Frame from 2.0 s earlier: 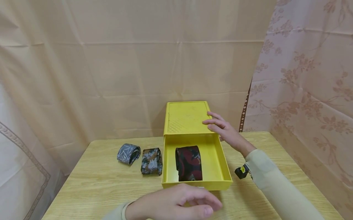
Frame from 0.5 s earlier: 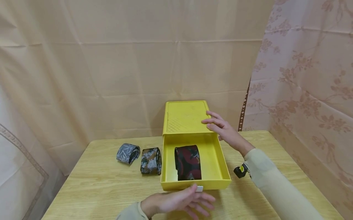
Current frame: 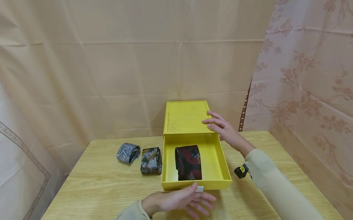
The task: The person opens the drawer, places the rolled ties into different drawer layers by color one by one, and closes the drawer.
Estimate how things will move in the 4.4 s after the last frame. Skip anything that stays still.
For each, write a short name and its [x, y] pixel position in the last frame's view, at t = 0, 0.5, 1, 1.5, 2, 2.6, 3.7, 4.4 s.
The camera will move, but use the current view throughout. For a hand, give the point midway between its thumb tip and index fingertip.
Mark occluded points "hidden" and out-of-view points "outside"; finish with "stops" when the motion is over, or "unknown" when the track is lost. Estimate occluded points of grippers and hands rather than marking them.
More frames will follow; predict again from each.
yellow drawer with white tab handle: [196, 162] [196, 162] [196, 161] [195, 159] [195, 157] [194, 153] [193, 151] [193, 150]
left hand: [206, 191] [207, 190] [207, 188] [206, 180] [206, 176] [204, 169] [203, 162] [203, 162]

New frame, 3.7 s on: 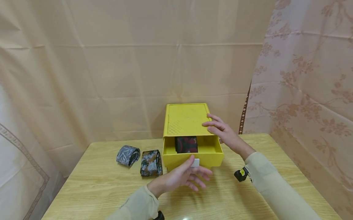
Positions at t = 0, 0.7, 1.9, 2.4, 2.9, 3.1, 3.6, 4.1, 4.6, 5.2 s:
yellow drawer with white tab handle: [192, 153] [193, 152] [192, 150] [191, 148] [191, 147] [191, 146] stops
left hand: [203, 165] [203, 164] [202, 159] [201, 157] [201, 155] [200, 154] [200, 151] [200, 150] stops

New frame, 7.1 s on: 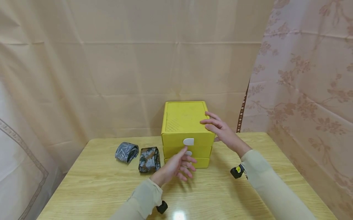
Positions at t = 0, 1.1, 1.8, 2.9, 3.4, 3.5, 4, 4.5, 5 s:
yellow drawer with white tab handle: [188, 152] [187, 152] [188, 152] [188, 155] [188, 156] [188, 157] [189, 158] [190, 160] [190, 164]
left hand: [192, 155] [193, 156] [193, 156] [193, 157] [193, 160] [194, 160] [194, 164] [195, 169] [196, 177]

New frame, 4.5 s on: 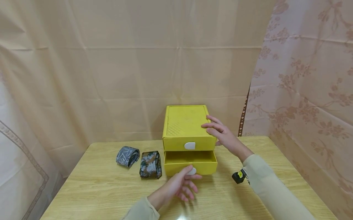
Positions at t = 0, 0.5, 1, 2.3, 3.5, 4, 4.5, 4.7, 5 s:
yellow drawer with white tab handle: [191, 164] [191, 168] [192, 171] [192, 177] stops
left hand: [196, 173] [198, 181] [198, 188] [197, 205] unknown

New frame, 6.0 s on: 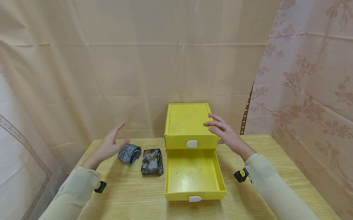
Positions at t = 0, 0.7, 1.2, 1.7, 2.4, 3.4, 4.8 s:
left hand: [128, 130] [130, 139] [129, 142] [129, 145] [132, 146] [133, 146] [131, 149]

